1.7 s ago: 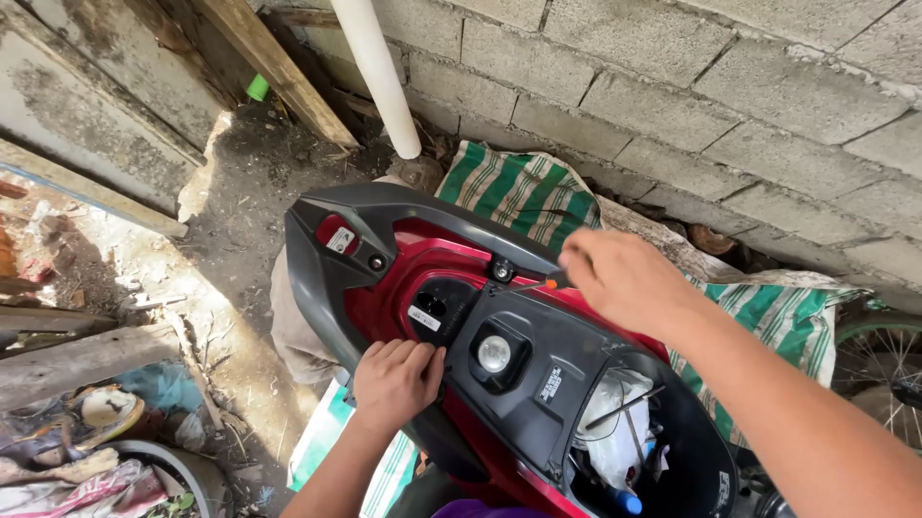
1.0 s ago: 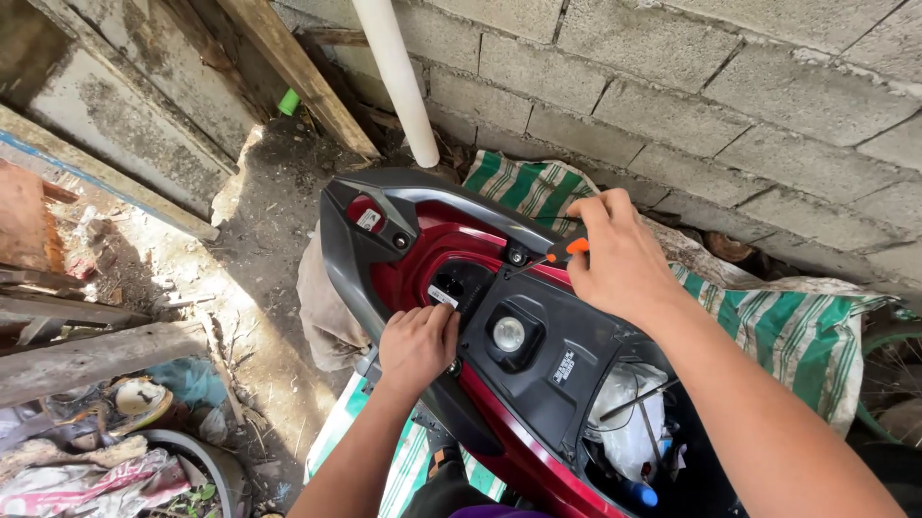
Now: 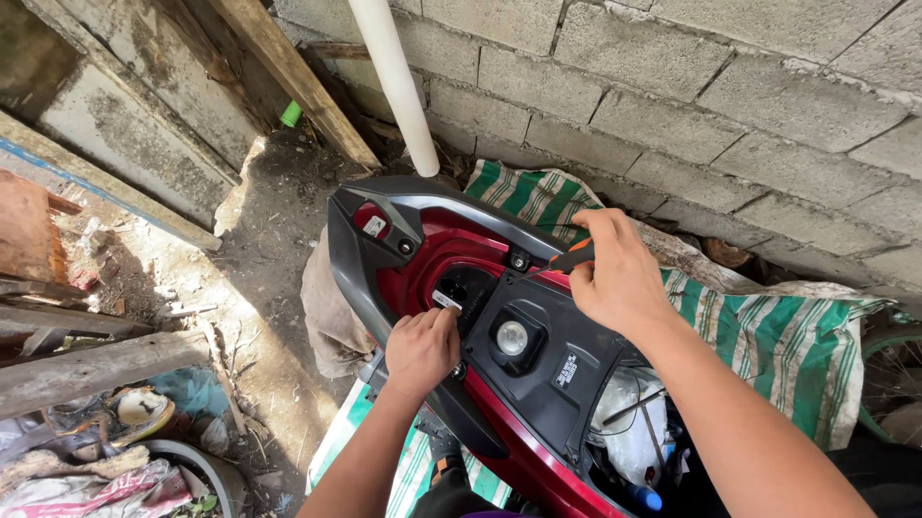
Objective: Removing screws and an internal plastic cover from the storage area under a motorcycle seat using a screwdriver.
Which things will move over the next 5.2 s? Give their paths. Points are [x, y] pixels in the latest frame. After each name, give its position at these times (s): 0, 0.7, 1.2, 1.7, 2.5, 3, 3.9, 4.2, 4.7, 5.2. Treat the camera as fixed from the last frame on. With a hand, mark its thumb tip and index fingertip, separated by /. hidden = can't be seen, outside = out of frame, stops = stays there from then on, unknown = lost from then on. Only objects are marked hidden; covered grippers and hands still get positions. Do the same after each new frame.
orange and black screwdriver: [556, 263] [560, 260] [558, 265] [563, 258] [581, 267] [585, 264] [591, 271] [591, 269] [589, 269] [595, 275]
left hand: [451, 325]/[456, 317] [449, 326]/[458, 321] [449, 327]/[458, 320] [451, 329]/[457, 323] [467, 282]/[492, 294] [473, 271]/[496, 284] [479, 271]/[499, 286] stops
right hand: [583, 263]/[576, 223] [581, 254]/[582, 223] [580, 249]/[577, 227] [587, 257]/[596, 222] [618, 250]/[619, 228] [617, 267]/[617, 231] [628, 277]/[634, 238] [632, 277]/[632, 238] [627, 260]/[625, 242] [627, 282]/[635, 243]

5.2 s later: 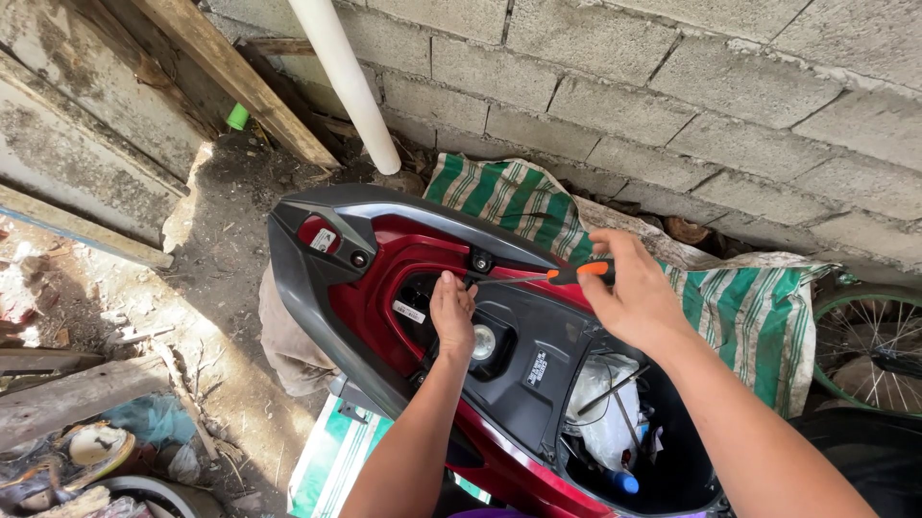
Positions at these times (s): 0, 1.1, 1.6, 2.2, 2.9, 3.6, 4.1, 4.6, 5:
orange and black screwdriver: [555, 275] [606, 326] [675, 415] [686, 390] [658, 410] [643, 413] [635, 417] [636, 412] [644, 411]
left hand: [445, 272]/[462, 289] [491, 300]/[489, 290] [523, 308]/[524, 289] [517, 296]/[511, 292] [518, 295]/[515, 296] [565, 372]/[571, 390] [631, 391]/[626, 406] [631, 383]/[620, 395] [626, 382]/[640, 390]
right hand: [587, 280]/[592, 238] [659, 326]/[649, 321] [724, 436]/[721, 436] [733, 412]/[725, 409] [671, 439]/[674, 421] [639, 426]/[635, 426] [668, 435]/[657, 421] [647, 463]/[659, 436] [676, 451]/[666, 444]

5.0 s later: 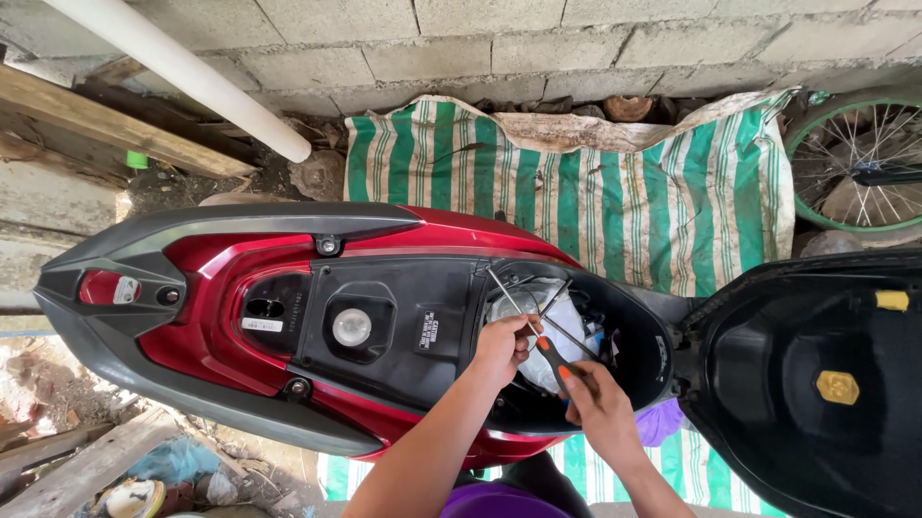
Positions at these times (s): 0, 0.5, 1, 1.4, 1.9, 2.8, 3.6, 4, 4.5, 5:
orange and black screwdriver: [542, 342] [547, 340] [553, 339] [550, 341] [553, 340] [559, 337] [582, 339] [585, 413] [637, 429] [546, 379]
left hand: [525, 316]/[540, 320] [526, 314]/[537, 313] [529, 308]/[537, 308] [528, 309]/[534, 309] [531, 307]/[531, 311] [520, 297]/[520, 303] [494, 275]/[493, 280] [484, 297]/[492, 273] [521, 277]/[507, 289] [503, 384]/[489, 398]
right hand: [571, 377]/[567, 371] [585, 364]/[569, 362] [589, 368]/[570, 367] [583, 371]/[582, 354] [575, 371]/[585, 347] [546, 327]/[544, 329] [582, 336]/[573, 336] [590, 419]/[573, 419] [603, 434]/[568, 430] [557, 381]/[549, 389]

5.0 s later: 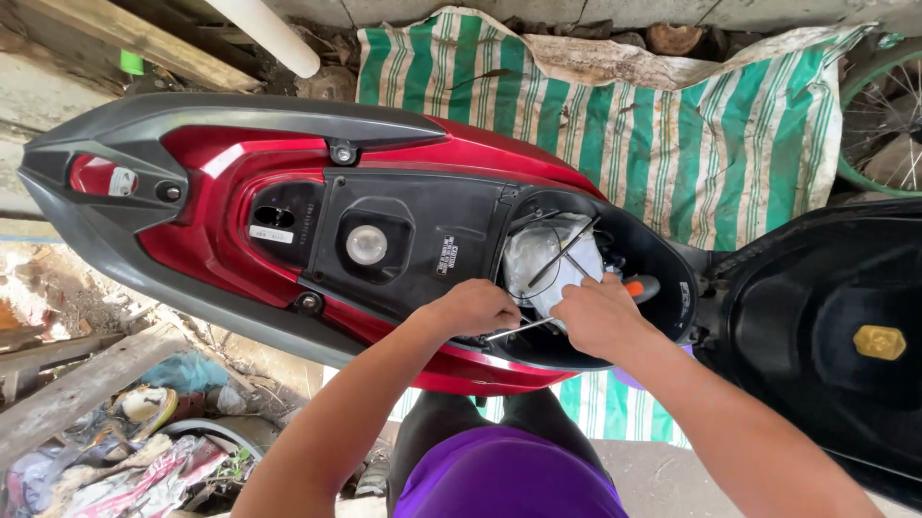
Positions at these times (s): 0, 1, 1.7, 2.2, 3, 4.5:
orange and black screwdriver: [565, 315] [557, 316] [570, 288] [564, 293] [556, 278] [563, 272]
left hand: [519, 317]/[504, 330] [521, 334]/[525, 329] [511, 333]/[501, 328] [520, 324]/[516, 326] [520, 327]/[505, 324] [517, 325]/[502, 319]
right hand: [577, 318]/[567, 326] [578, 316]/[562, 321] [611, 235]/[605, 227] [620, 228]/[609, 237] [579, 226]/[594, 244] [563, 251]/[572, 253]

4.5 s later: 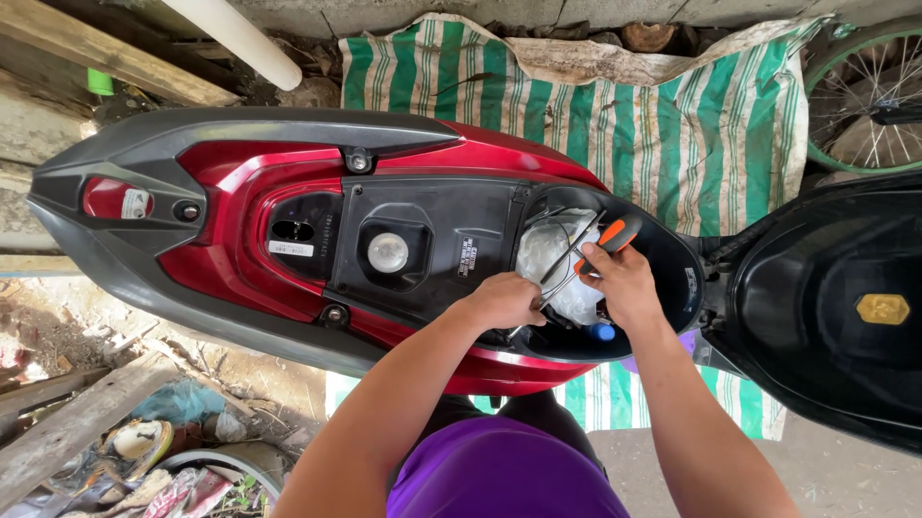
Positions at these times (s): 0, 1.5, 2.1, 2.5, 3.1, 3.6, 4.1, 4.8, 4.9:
orange and black screwdriver: [585, 265] [589, 252] [594, 256] [597, 275] [603, 288] [668, 278] [732, 470] outside outside
left hand: [543, 321]/[526, 317] [546, 319]/[528, 315] [550, 320]/[533, 311] [517, 349]/[508, 353] [505, 334]/[502, 344] [500, 333]/[490, 339] [638, 386]/[636, 396] [787, 440]/[782, 434] [815, 420]/[814, 418]
right hand: [584, 244]/[592, 245] [572, 259]/[586, 249] [569, 260]/[581, 250] [577, 283]/[589, 265] [579, 295]/[594, 274] [648, 282]/[657, 270] [705, 469]/[708, 468] outside outside

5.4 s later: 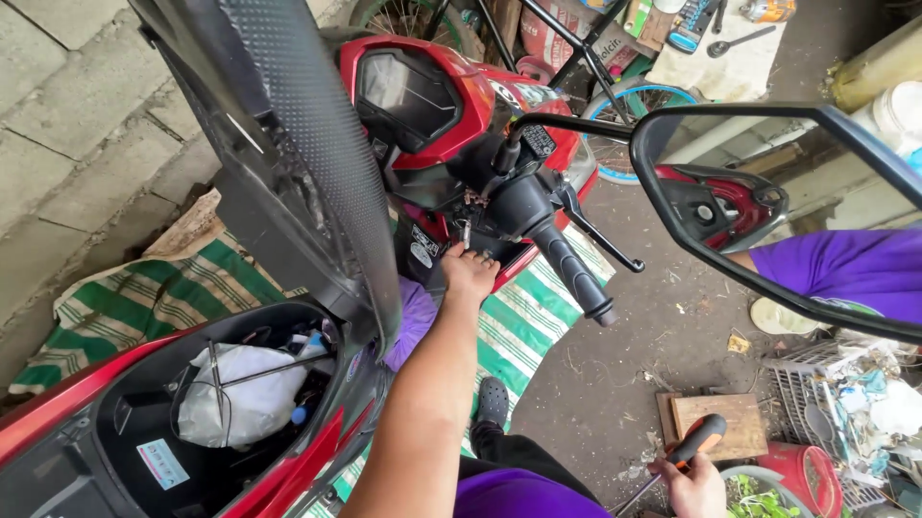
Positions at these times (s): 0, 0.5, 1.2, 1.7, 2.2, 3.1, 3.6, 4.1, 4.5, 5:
orange and black screwdriver: [677, 460] [574, 407] outside [280, 412] [286, 372] [267, 342] stops
metal T-handle socket wrench: [252, 376] [252, 376] [252, 376] [252, 376] [252, 376] [252, 376] [247, 344] [109, 335] [136, 358] [188, 300]
left hand: [465, 245]/[474, 253] [437, 429]/[443, 424] outside/[190, 511] outside outside outside outside outside outside outside
right hand: [653, 464]/[664, 453] [561, 428]/[562, 419] outside [279, 454]/[282, 446] [271, 405]/[268, 403] [235, 402]/[227, 398] [231, 362]/[258, 361] [80, 342]/[110, 370] [102, 365]/[127, 384] [158, 285]/[167, 303]

